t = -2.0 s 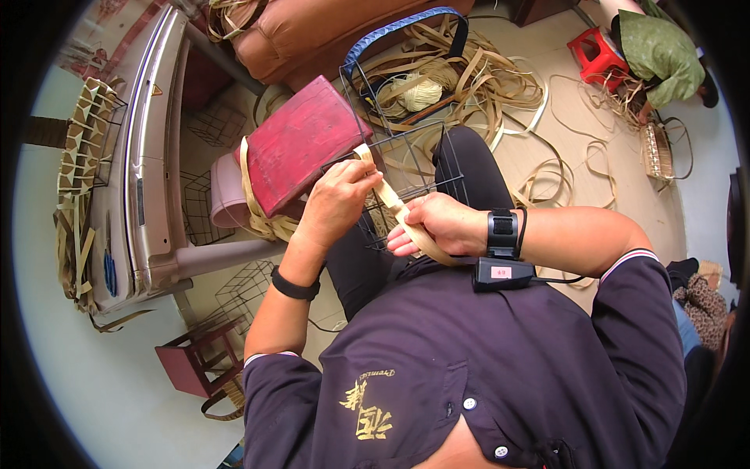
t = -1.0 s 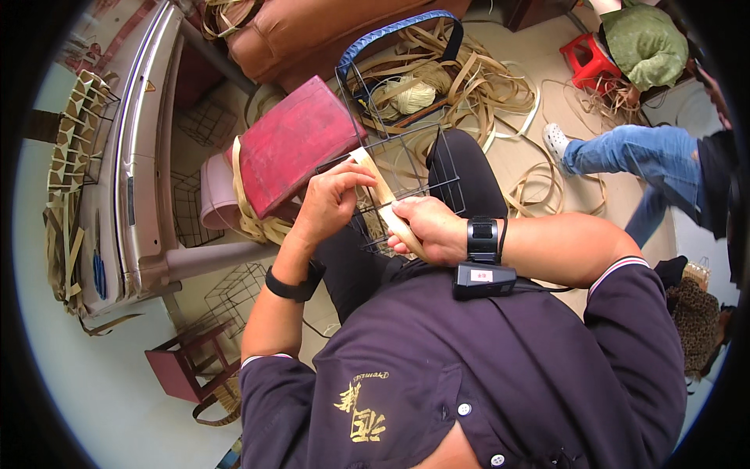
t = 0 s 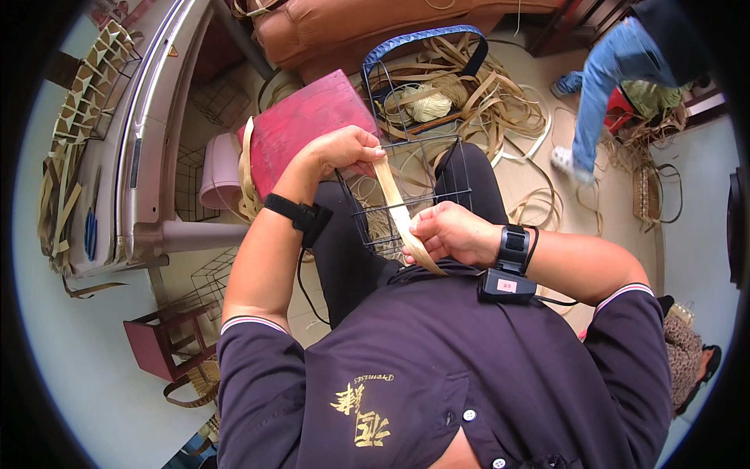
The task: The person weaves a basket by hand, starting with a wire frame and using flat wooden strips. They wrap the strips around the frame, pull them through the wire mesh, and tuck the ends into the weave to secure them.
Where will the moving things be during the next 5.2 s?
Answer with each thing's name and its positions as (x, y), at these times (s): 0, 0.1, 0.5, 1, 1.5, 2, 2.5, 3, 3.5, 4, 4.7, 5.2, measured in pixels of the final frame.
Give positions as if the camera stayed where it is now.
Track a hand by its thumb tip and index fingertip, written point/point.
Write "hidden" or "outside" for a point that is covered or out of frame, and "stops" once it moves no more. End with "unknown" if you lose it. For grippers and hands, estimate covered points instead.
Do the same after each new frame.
black wire basket frame with blue handle: (416, 170) (416, 171) (417, 166) (418, 161) (425, 158) (416, 173) (405, 186) (410, 180) (420, 173) (417, 163) (423, 170) (424, 166)
long flat tan weaving strip: (396, 205) (394, 205) (392, 200) (396, 206) (427, 111) (392, 119) (383, 126) (386, 137) (383, 167) (383, 167) (402, 189) (400, 175)
left hand: (386, 152)/(384, 162) (386, 152)/(382, 162) (385, 153)/(381, 163) (390, 219)/(396, 203) (398, 182)/(390, 184) (382, 145)/(377, 147) (375, 132)/(375, 127) (383, 154)/(380, 145) (386, 145)/(385, 141) (387, 144)/(390, 137) (392, 195)/(400, 180) (408, 213)/(422, 206)
right hand: (410, 227)/(409, 236) (408, 223)/(405, 235) (402, 213)/(394, 229) (399, 201)/(391, 215) (522, 14)/(508, 3) (410, 147)/(408, 135) (396, 159)/(382, 143) (396, 155)/(387, 153) (450, 267)/(427, 233) (379, 185)/(392, 147) (409, 228)/(394, 235) (446, 258)/(410, 228)

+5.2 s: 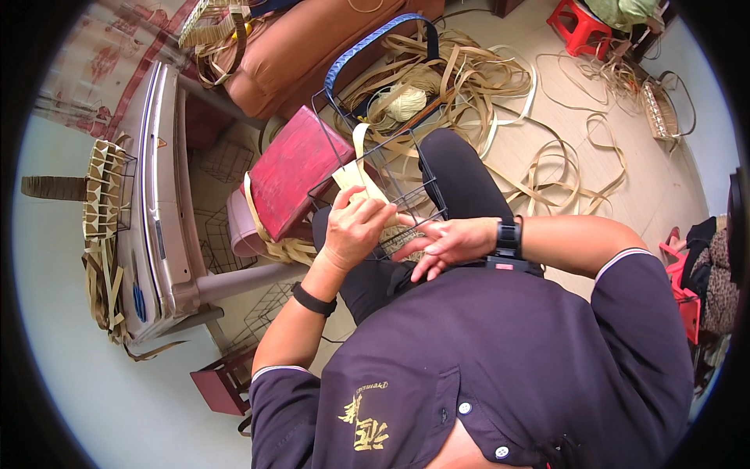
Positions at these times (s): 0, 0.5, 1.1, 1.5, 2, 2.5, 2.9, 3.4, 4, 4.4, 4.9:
long flat tan weaving strip: (366, 185) (365, 180) (364, 184) (380, 191) (378, 189) (377, 175) (374, 135) (393, 212) (458, 244) (464, 207) (456, 104)
left hand: (383, 217)/(393, 207) (386, 209)/(383, 207) (383, 207)/(385, 204) (389, 215)/(391, 216) (377, 210)/(384, 203) (373, 213)/(385, 209) (385, 215)/(386, 209) (381, 208)/(383, 199) (386, 207)/(387, 197) (389, 200)/(391, 187) (382, 171)/(374, 170)
right hand: (427, 249)/(398, 228) (398, 233)/(382, 208) (403, 239)/(385, 226) (419, 247)/(408, 233) (416, 216)/(397, 218) (430, 132)/(411, 136) outside (430, 212)/(408, 217) (616, 359)/(560, 362) (676, 369)/(609, 413) unknown

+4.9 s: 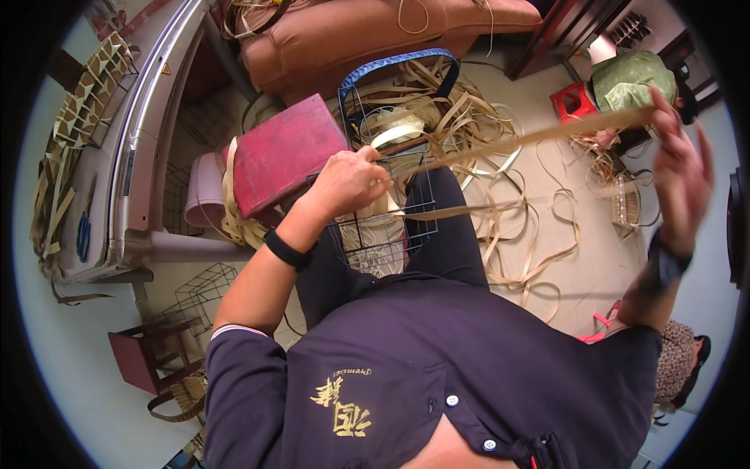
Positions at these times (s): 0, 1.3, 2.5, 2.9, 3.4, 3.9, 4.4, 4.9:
black wire basket frame with blue handle: (393, 188) (392, 188) (388, 174) (386, 160) (386, 169) (388, 175) (390, 177) (386, 184)
long flat tan weaving strip: (492, 149) (413, 250) (394, 163) (394, 171) (380, 161) (385, 153) (478, 266) (390, 226)
left hand: (386, 183)/(378, 179) (378, 174)/(373, 168) (373, 185)/(368, 177) (373, 187)/(374, 179) (374, 185)/(369, 178) (379, 179)/(380, 173) (370, 177)/(366, 171) (373, 176)/(364, 171)
right hand: (693, 123)/(654, 92) (538, 256)/(532, 255) (401, 145)/(391, 156) (423, 168)/(422, 165) (311, 28)/(297, 9) (416, 253)/(420, 234) (665, 325)/(654, 319) (435, 231)/(438, 207)

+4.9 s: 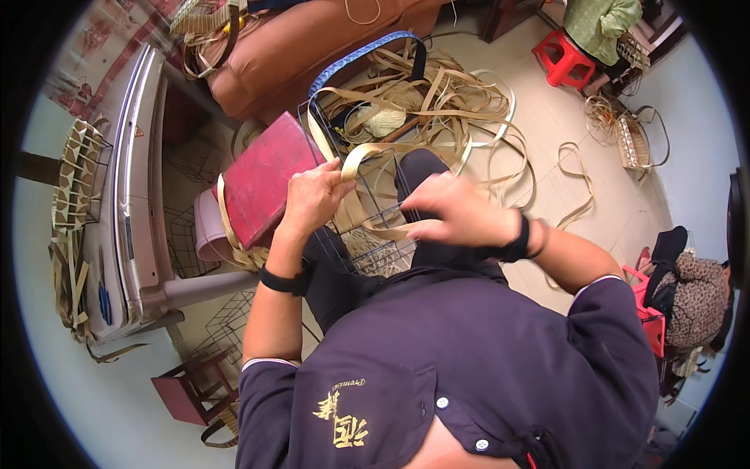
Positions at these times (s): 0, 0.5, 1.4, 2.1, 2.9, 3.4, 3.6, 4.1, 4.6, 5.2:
black wire basket frame with blue handle: (368, 188) (371, 183) (369, 172) (364, 184) (373, 186) (370, 188) (367, 184) (368, 183) (370, 187) (377, 178)
long flat tan weaving strip: (381, 229) (426, 240) (368, 170) (348, 166) (409, 242) (424, 224) (407, 232) (413, 239) (458, 252) (387, 240)
right hand: (423, 228)/(422, 202) (620, 320)/(626, 318) (335, 84)/(330, 100) (281, 109)/(292, 94) (651, 254)/(641, 265) (603, 127)/(605, 114) (441, 235)/(434, 206) (563, 282)/(558, 288) (672, 180)/(678, 171) (434, 253)/(435, 242)

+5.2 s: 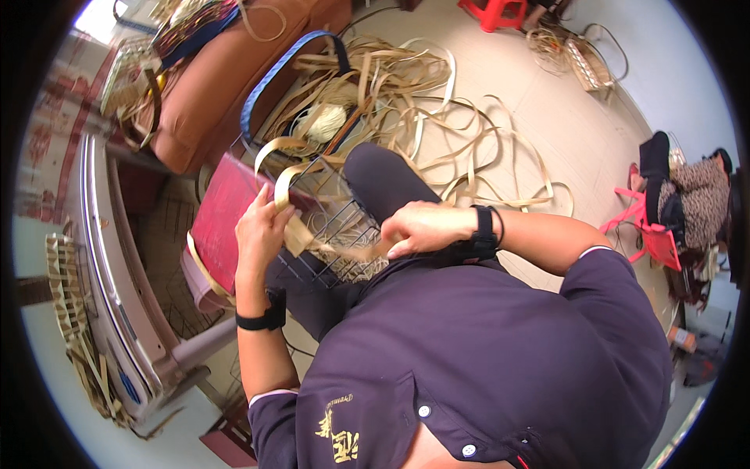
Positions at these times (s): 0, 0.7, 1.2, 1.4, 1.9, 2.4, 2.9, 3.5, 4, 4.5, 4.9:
black wire basket frame with blue handle: (319, 193) (317, 197) (319, 199) (323, 208) (312, 201) (317, 200) (312, 202) (319, 208) (315, 205) stops
long flat tan weaving strip: (346, 252) (424, 253) (371, 237) (394, 226) (377, 240) (397, 226) (364, 239) (355, 244) (385, 232) (372, 231) (351, 251)
right hand: (394, 251)/(394, 238) (611, 97)/(612, 90) (424, 239)/(424, 230) (507, 225)/(503, 222) (367, 139)/(357, 109) (428, 162)/(428, 164) outside (375, 248)/(384, 230) (517, 227)/(518, 234) (450, 234)/(427, 219) (436, 269)/(423, 273)

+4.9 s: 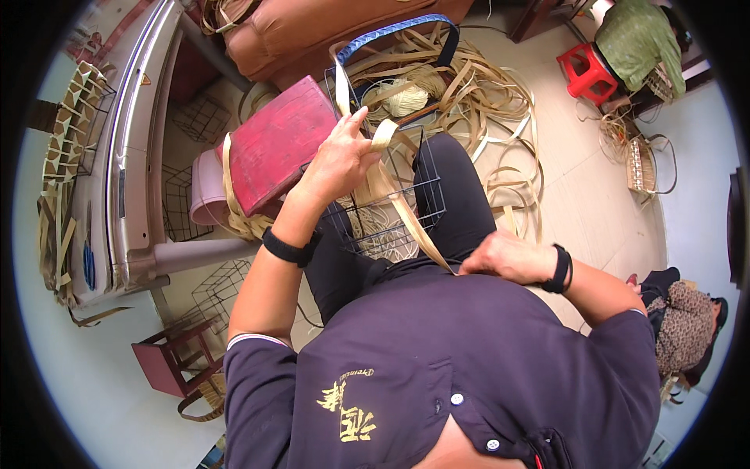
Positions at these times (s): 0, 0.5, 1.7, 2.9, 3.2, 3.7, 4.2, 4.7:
long flat tan weaving strip: (412, 225) (439, 234) (425, 219) (415, 212) (419, 215) (446, 210) (432, 213) (437, 222)
right hand: (480, 276)/(466, 275) (625, 288)/(635, 276) (493, 167)/(477, 144) (358, 59)/(363, 53) (453, 245)/(451, 226) (609, 266)/(611, 266) (487, 220)/(476, 202) (570, 279)/(574, 280)

